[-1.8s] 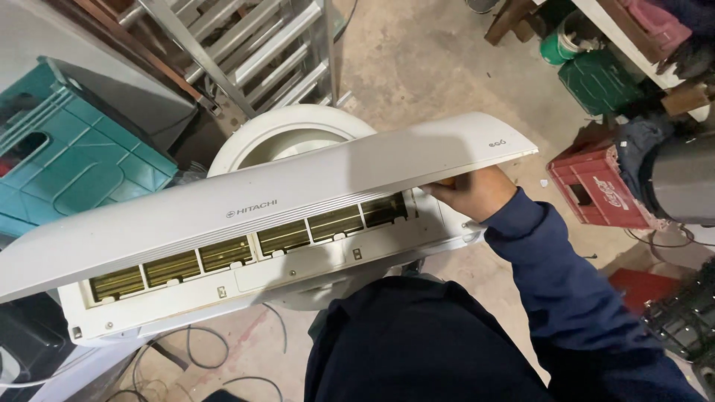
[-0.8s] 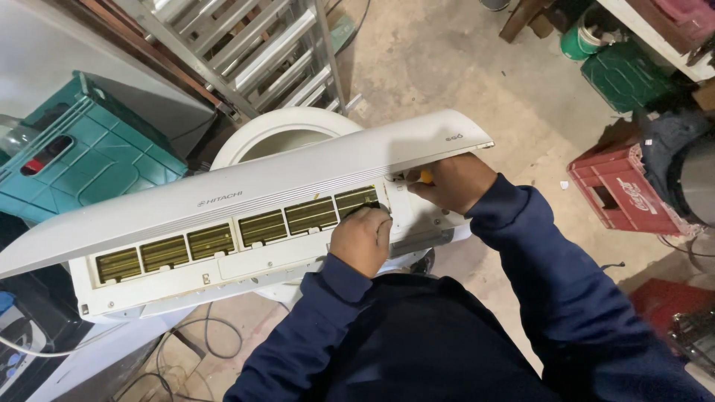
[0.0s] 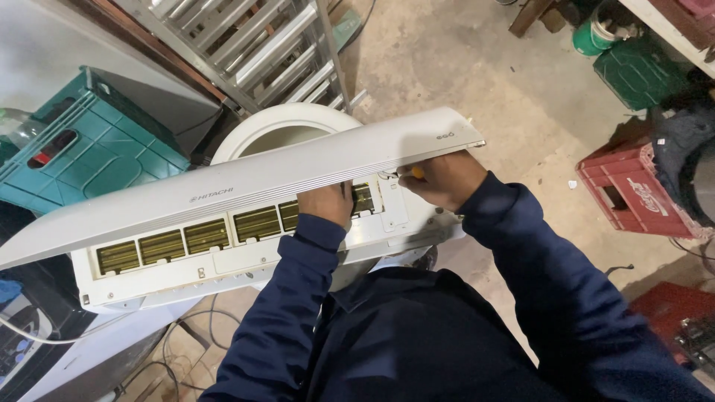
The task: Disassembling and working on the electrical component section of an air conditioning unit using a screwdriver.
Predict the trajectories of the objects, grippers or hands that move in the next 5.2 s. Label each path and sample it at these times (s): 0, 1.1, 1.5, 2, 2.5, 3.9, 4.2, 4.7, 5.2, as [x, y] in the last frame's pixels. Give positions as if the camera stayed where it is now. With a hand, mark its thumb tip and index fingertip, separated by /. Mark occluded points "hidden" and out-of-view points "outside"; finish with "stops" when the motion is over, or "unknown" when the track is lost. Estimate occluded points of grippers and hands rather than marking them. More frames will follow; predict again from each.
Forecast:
red and yellow screwdriver: [419, 173] [405, 171] [410, 163] [411, 165] [408, 164] hidden hidden hidden hidden
thin electrical wire bundle: [351, 197] [348, 191] [348, 189] [338, 195] [352, 190] [370, 194] [357, 185] stops
left hand: [348, 179]/[339, 169] [360, 172]/[356, 159] [347, 177]/[345, 168] [329, 179]/[328, 169] [348, 190]/[347, 179] [378, 221]/[385, 208] [361, 181]/[357, 168] [367, 177]/[359, 163] [366, 163]/[364, 142]
right hand: [404, 184]/[404, 169] [386, 175]/[388, 152] [395, 169]/[397, 146] [394, 167]/[398, 150] [390, 164]/[389, 144] [391, 177]/[388, 152] [406, 161]/[401, 147] [407, 166]/[403, 152] [393, 168]/[396, 155]

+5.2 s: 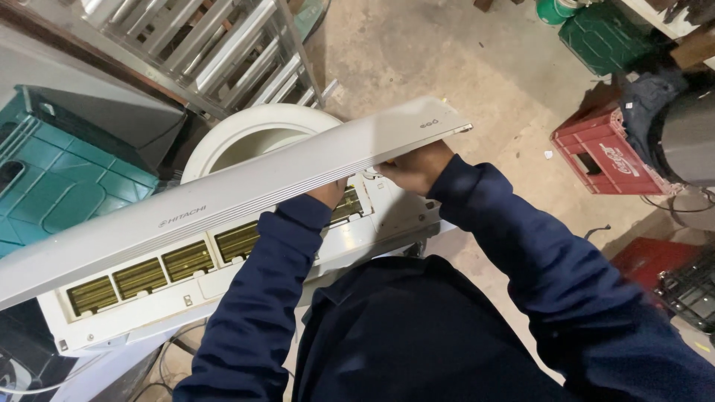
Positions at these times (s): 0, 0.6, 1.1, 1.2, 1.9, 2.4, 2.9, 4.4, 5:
red and yellow screwdriver: hidden hidden hidden hidden [410, 165] [422, 173] [419, 165] stops
left hand: [347, 163]/[342, 141] [340, 187]/[336, 178] [339, 190]/[331, 183] [343, 190]/[333, 178] [345, 177]/[336, 165] [340, 187]/[329, 174] [344, 194]/[331, 177] [327, 179]/[324, 170] [349, 177]/[348, 166]
right hand: [376, 166]/[378, 152] [381, 162]/[378, 145] [386, 167]/[381, 148] [390, 169]/[384, 148] [397, 181]/[390, 163] [409, 195]/[404, 180] [404, 184]/[402, 168] [401, 181]/[400, 167] [401, 181]/[396, 162]

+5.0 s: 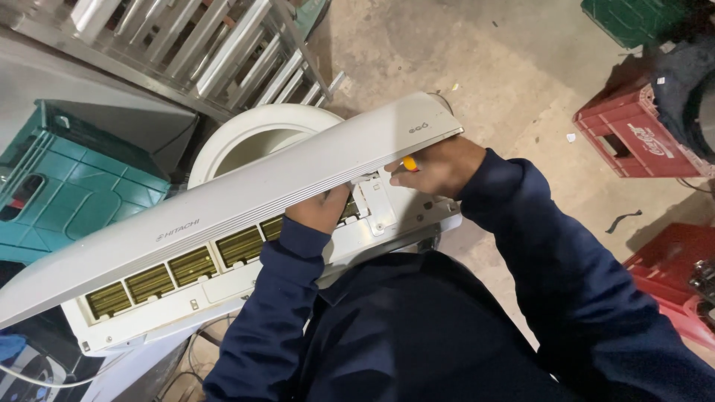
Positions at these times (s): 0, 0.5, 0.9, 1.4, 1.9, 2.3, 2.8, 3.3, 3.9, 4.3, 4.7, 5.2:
red and yellow screwdriver: [411, 164] [399, 166] [458, 170] hidden hidden hidden [458, 168] [452, 169] hidden hidden hidden hidden
thin electrical wire bundle: [337, 190] hidden hidden hidden hidden hidden hidden hidden hidden hidden [357, 194] [358, 190]
left hand: [342, 181]/[342, 169] [341, 179]/[342, 163] [329, 175]/[328, 157] [329, 170]/[326, 153] [327, 161]/[322, 143] [333, 163]/[327, 146] [321, 179]/[322, 160] [334, 169]/[331, 151] [340, 168]/[336, 144] [350, 167]/[344, 140] [345, 185]/[342, 169] [344, 196]/[354, 182]
right hand: [396, 182]/[391, 162] [378, 160]/[369, 140] [379, 162]/[377, 149] [373, 171]/[369, 154] [396, 166]/[395, 154] [389, 166]/[387, 153] [366, 153]/[362, 136] [369, 164]/[364, 146] [371, 169]/[371, 155] [367, 168]/[363, 151] [376, 164]/[370, 145] [361, 164]/[359, 149]

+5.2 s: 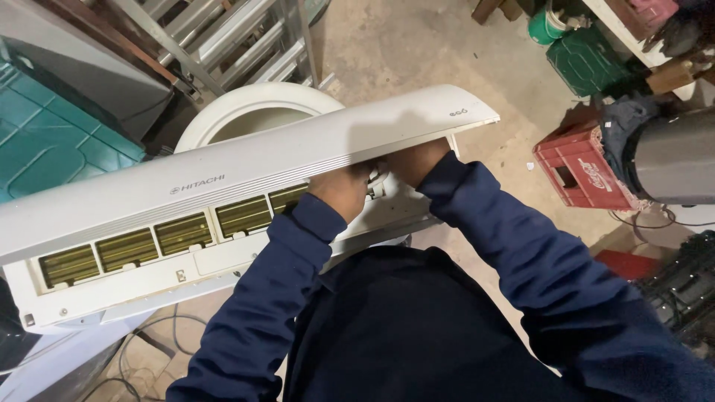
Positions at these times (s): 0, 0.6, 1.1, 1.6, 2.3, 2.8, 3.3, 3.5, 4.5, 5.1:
white Hitachi air conditioner front panel: [240, 168] [244, 170] [243, 169] [245, 167] [247, 166] [245, 165] [247, 174] [245, 169] [254, 175] [255, 164]
red and yellow screwdriver: hidden hidden hidden [481, 160] [482, 159] [481, 138] hidden hidden hidden hidden
left hand: [360, 176]/[371, 164] [351, 170]/[346, 156] [355, 133]/[348, 112] [351, 130]/[349, 115] [358, 126]/[352, 111] [364, 125]/[357, 107] [364, 135]/[355, 114] [362, 138]/[352, 115] [367, 144]/[356, 120] [352, 153]/[348, 138]
right hand: [381, 146]/[380, 132] [392, 158]/[394, 144] [393, 142]/[391, 129] [393, 152]/[387, 142] [388, 165]/[382, 157] [384, 165]/[384, 156] [401, 170]/[396, 154] [401, 154]/[391, 141] [408, 155]/[395, 144] [397, 151]/[392, 147]

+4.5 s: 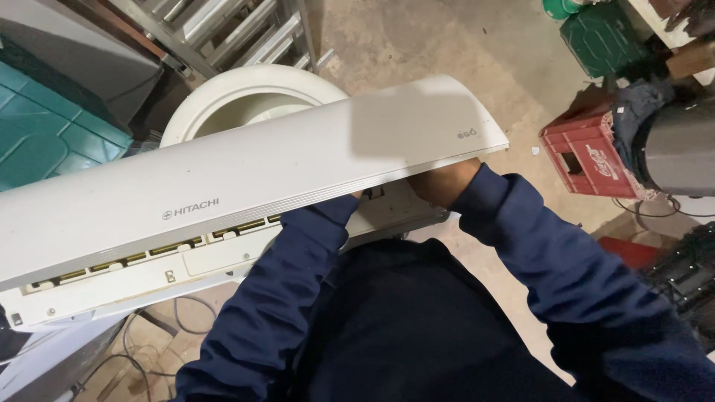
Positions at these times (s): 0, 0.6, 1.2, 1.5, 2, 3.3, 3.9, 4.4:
left hand: [364, 140]/[352, 114] [348, 149]/[344, 133] [345, 131]/[342, 118] [346, 129]/[343, 117] [352, 124]/[350, 109] [351, 144]/[347, 125] [351, 151]/[345, 137] [352, 200]/[346, 185]
right hand: [408, 155]/[394, 142] [395, 151]/[390, 146] [392, 159]/[387, 154] [399, 158]/[392, 152] [397, 151]/[391, 142] [393, 157]/[383, 143] [397, 148]/[389, 139] [413, 175]/[402, 156]

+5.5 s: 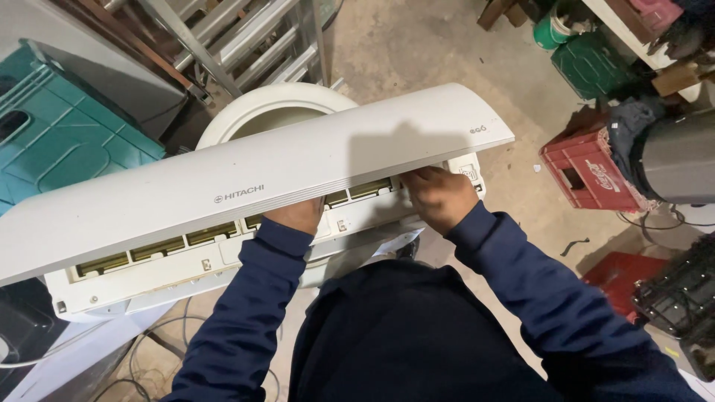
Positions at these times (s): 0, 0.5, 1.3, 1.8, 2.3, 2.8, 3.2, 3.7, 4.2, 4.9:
white Hitachi air conditioner front panel: [264, 174] [265, 174] [267, 173] [262, 168] [258, 157] [262, 165] [260, 154] [260, 154] [261, 154] [263, 167]
red and yellow screwdriver: hidden hidden hidden hidden hidden hidden hidden hidden [434, 233] [412, 216]
thin electrical wire bundle: hidden hidden hidden [391, 177] [395, 156] [383, 173] [395, 157] [390, 147] [392, 153] hidden
left hand: [316, 183]/[315, 170] [346, 192]/[336, 172] [368, 160]/[368, 139] [383, 146]/[384, 128] [386, 137]/[381, 131] [384, 139]/[385, 129] [393, 137]/[386, 128] [381, 141]/[382, 128] [387, 136]/[390, 122] [382, 136]/[380, 124]
right hand: [417, 187]/[402, 173] [410, 186]/[398, 178] [418, 179]/[402, 168] [398, 196]/[399, 194] [412, 187]/[404, 176] [401, 190]/[400, 182] [403, 193]/[402, 188] [406, 192]/[406, 188] [403, 167]/[410, 163] [394, 135]/[402, 124]

